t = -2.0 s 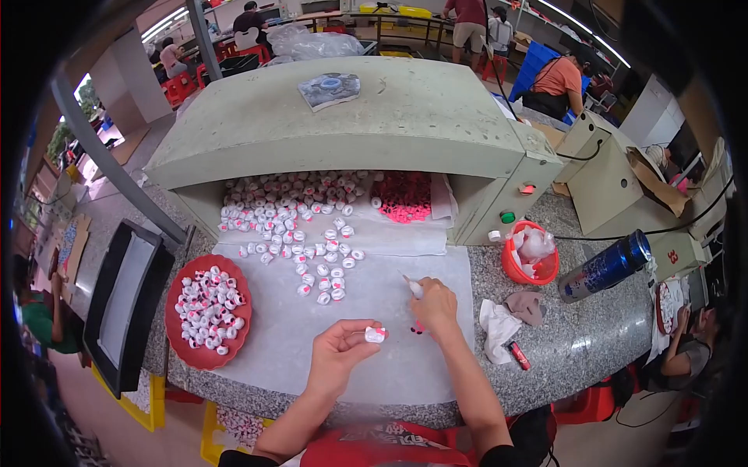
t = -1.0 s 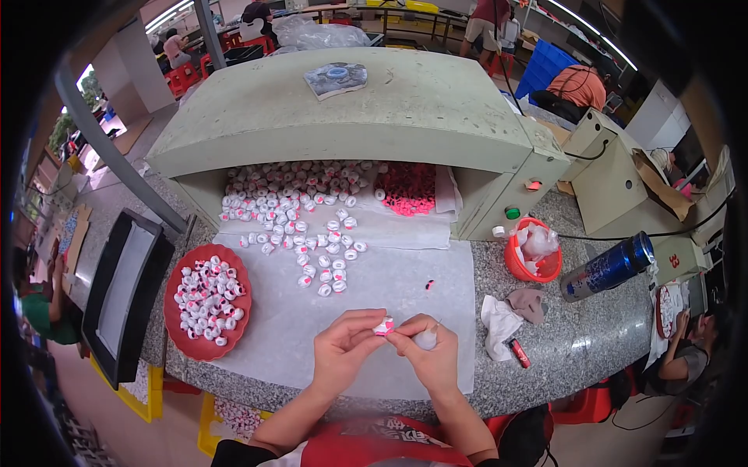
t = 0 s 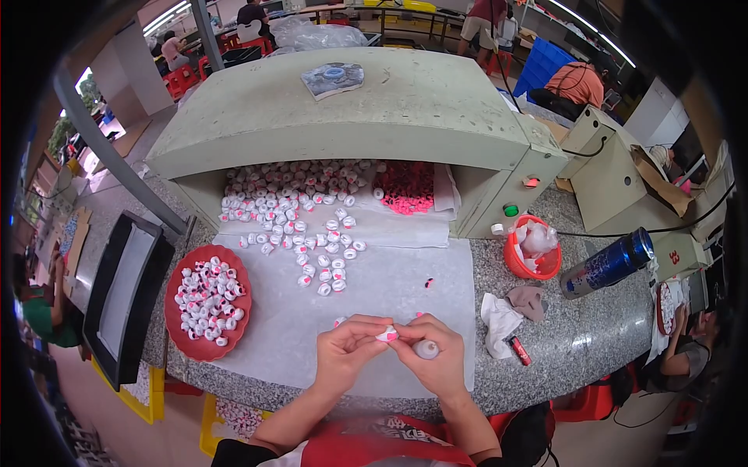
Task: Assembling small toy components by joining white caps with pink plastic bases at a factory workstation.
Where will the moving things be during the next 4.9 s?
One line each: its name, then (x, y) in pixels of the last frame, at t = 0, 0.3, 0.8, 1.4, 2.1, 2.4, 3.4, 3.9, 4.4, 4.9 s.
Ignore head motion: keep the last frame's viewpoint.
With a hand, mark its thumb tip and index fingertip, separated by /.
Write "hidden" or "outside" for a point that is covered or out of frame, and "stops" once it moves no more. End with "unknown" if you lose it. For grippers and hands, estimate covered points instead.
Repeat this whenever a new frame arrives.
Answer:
small translucent glue bottle: (425, 349) (424, 349) (424, 347) (430, 338) (386, 335) (384, 334) (428, 362) stops
white toy head with pink bow: (386, 334) (385, 335) (383, 333) (395, 342) (351, 334) hidden hidden hidden hidden hidden
left hand: (384, 345)/(383, 329) (382, 346)/(381, 329) (381, 342)/(382, 325) (392, 355)/(392, 331) (341, 338)/(339, 326) (285, 286)/(279, 267) (377, 325)/(371, 305) (377, 328)/(372, 306) unknown
right hand: (394, 341)/(397, 329) (393, 342)/(396, 332) (390, 339)/(395, 328) (397, 346)/(399, 333) (358, 335)/(364, 332) (367, 335)/(379, 317) (412, 355)/(423, 343) (411, 354)/(422, 342) (415, 354)/(424, 342) (410, 356)/(418, 344)

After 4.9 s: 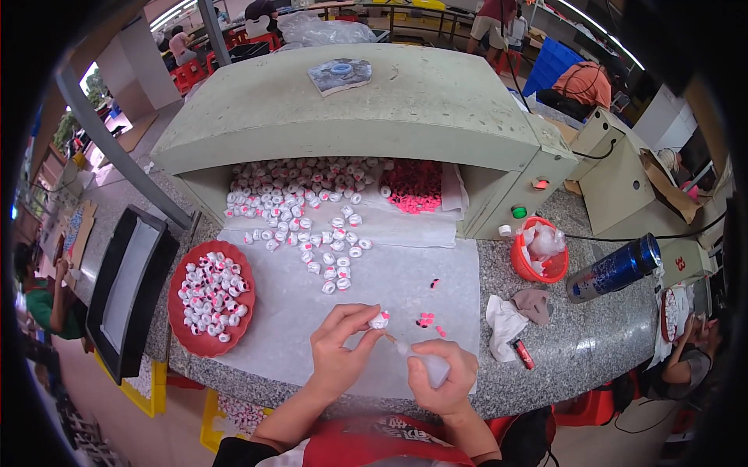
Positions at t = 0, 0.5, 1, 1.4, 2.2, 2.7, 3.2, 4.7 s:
small translucent glue bottle: (429, 365) (437, 367) (437, 367) (445, 281) (427, 341) (427, 345) (425, 344) (427, 332)
white toy head with pink bow: (343, 321) (343, 321) (343, 321) (343, 321) (343, 321) (343, 321) (343, 321) (365, 318)
small pink and black plastic piece: (434, 283) (434, 283) (434, 283) (422, 298) (395, 332) (395, 331) (394, 331) hidden
left hand: (377, 331)/(375, 306) (381, 335)/(378, 309) (381, 334)/(377, 308) (381, 334)/(376, 311) (384, 341)/(385, 317) (386, 337)/(390, 318) (384, 333)/(387, 317) (363, 324)/(365, 308)
right hand: (413, 358)/(421, 346) (421, 359)/(430, 347) (422, 358)/(431, 346) (441, 282)/(446, 280) (397, 337)/(403, 330) (396, 338)/(400, 323) (395, 338)/(398, 325) (409, 335)/(424, 312)

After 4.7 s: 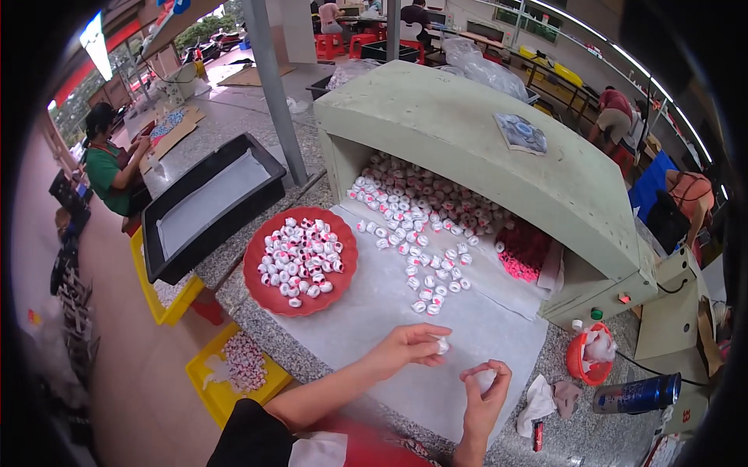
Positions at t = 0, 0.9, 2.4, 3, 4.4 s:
small translucent glue bottle: (484, 379) (488, 413) (488, 417) (483, 373) (490, 399)
white toy head with pink bow: (441, 346) (464, 356) (460, 357) (463, 352) (472, 374)
small pink and black plastic piece: (488, 370) (488, 370) (488, 370) (474, 367) (466, 378)
left hand: (436, 350)/(443, 337) (451, 367)/(459, 347) (446, 366)/(455, 344) (448, 362)/(458, 342) (457, 381)/(471, 367)
right hand: (468, 376)/(490, 362) (478, 403)/(492, 395) (477, 406)/(491, 399) (480, 375)/(489, 369) (468, 384)/(476, 379)

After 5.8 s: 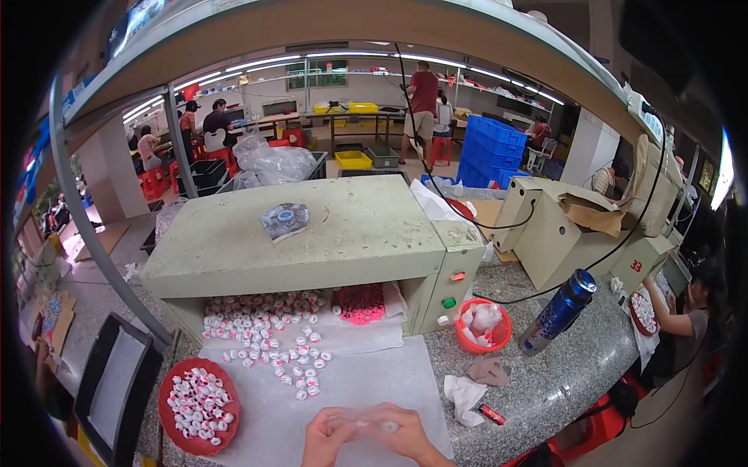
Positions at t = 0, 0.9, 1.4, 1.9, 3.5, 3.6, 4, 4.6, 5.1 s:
small translucent glue bottle: (389, 427) (383, 421) (383, 423) (407, 440) (405, 440) (405, 442) (430, 403) (401, 418) (423, 424)
white toy head with pink bow: hidden hidden (325, 410) (356, 411) hidden hidden (348, 414) (349, 417) (380, 414)
small pink plastic piece: (399, 414) (399, 414) (399, 414) (399, 414) (399, 414) (399, 414) (399, 414) (392, 418) (386, 422)
left hand: (350, 424)/(350, 412) (237, 408)/(227, 394) (322, 412)/(323, 401) (357, 419)/(349, 401) unknown
right hand: (363, 428)/(361, 416) (358, 425)/(360, 415) (372, 429)/(382, 406) (394, 440)/(399, 428) (390, 438)/(396, 427) (390, 439)/(395, 428) (421, 410)/(423, 405) (397, 420)/(402, 414) (389, 427)/(391, 422)

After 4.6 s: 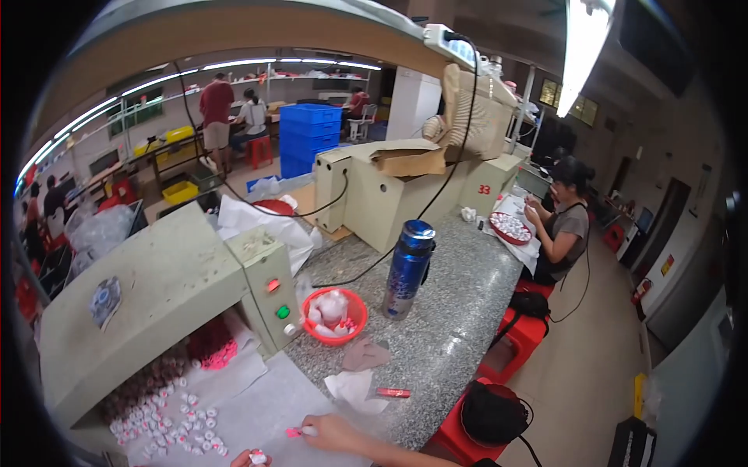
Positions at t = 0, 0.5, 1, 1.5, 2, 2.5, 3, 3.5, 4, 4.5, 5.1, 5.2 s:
small translucent glue bottle: (310, 431) (316, 436) (308, 448) (309, 447) (285, 432) hidden hidden hidden hidden hidden hidden hidden
white toy head with pink bow: (257, 456) (277, 442) (275, 458) (279, 461) hidden hidden hidden hidden hidden hidden hidden hidden
small pink plastic piece: (289, 442) (285, 449) (280, 456) (285, 459) hidden hidden hidden hidden hidden hidden hidden hidden
left hand: (259, 460)/(253, 450) (281, 453)/(267, 438) (278, 466)/(267, 451) (279, 464)/(273, 455) (270, 447)/(269, 440) (274, 410)/(274, 407) (278, 415)/(271, 407) (279, 409)/(279, 403) stops
right hand: (307, 435)/(309, 427) (290, 453)/(288, 447) (286, 459)/(284, 451) (289, 461)/(285, 453) (278, 443)/(276, 437) (273, 418)/(273, 418) (278, 421)/(279, 419) (271, 415)/(272, 413) (275, 415)/(276, 412) stops

